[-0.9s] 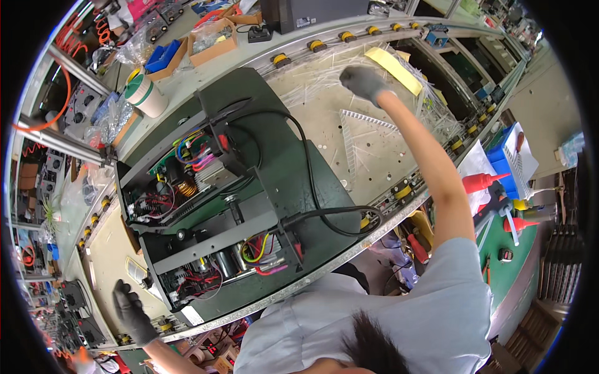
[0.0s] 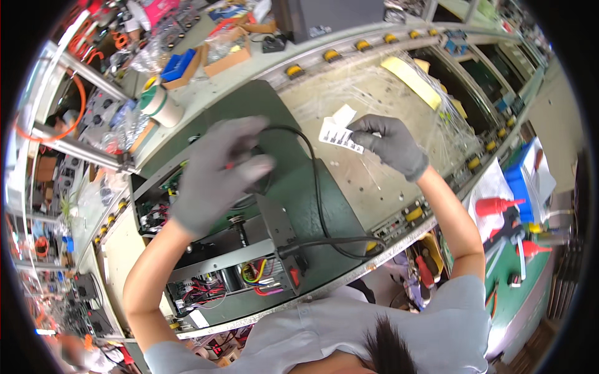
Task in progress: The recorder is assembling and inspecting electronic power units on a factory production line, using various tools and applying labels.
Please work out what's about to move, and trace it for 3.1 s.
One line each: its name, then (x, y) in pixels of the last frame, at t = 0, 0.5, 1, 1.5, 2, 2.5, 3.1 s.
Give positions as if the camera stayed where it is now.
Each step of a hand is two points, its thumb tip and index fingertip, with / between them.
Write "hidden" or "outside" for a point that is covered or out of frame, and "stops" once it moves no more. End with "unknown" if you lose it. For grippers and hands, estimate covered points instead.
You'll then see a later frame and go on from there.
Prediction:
small white printed label sheet: (341, 134) (276, 120) (255, 126) (250, 113) (231, 127) stops
left hand: (270, 166)/(260, 130) (262, 119)/(266, 117) (247, 124)/(250, 130) (218, 136)/(203, 111) (231, 146)/(207, 121) (231, 143)/(209, 122) (232, 139)/(212, 122)
right hand: (358, 140)/(352, 134) (292, 99)/(294, 70) (252, 118)/(244, 109) (240, 103)/(241, 110) (219, 121)/(222, 126) (217, 123)/(221, 128) (211, 121)/(225, 126)

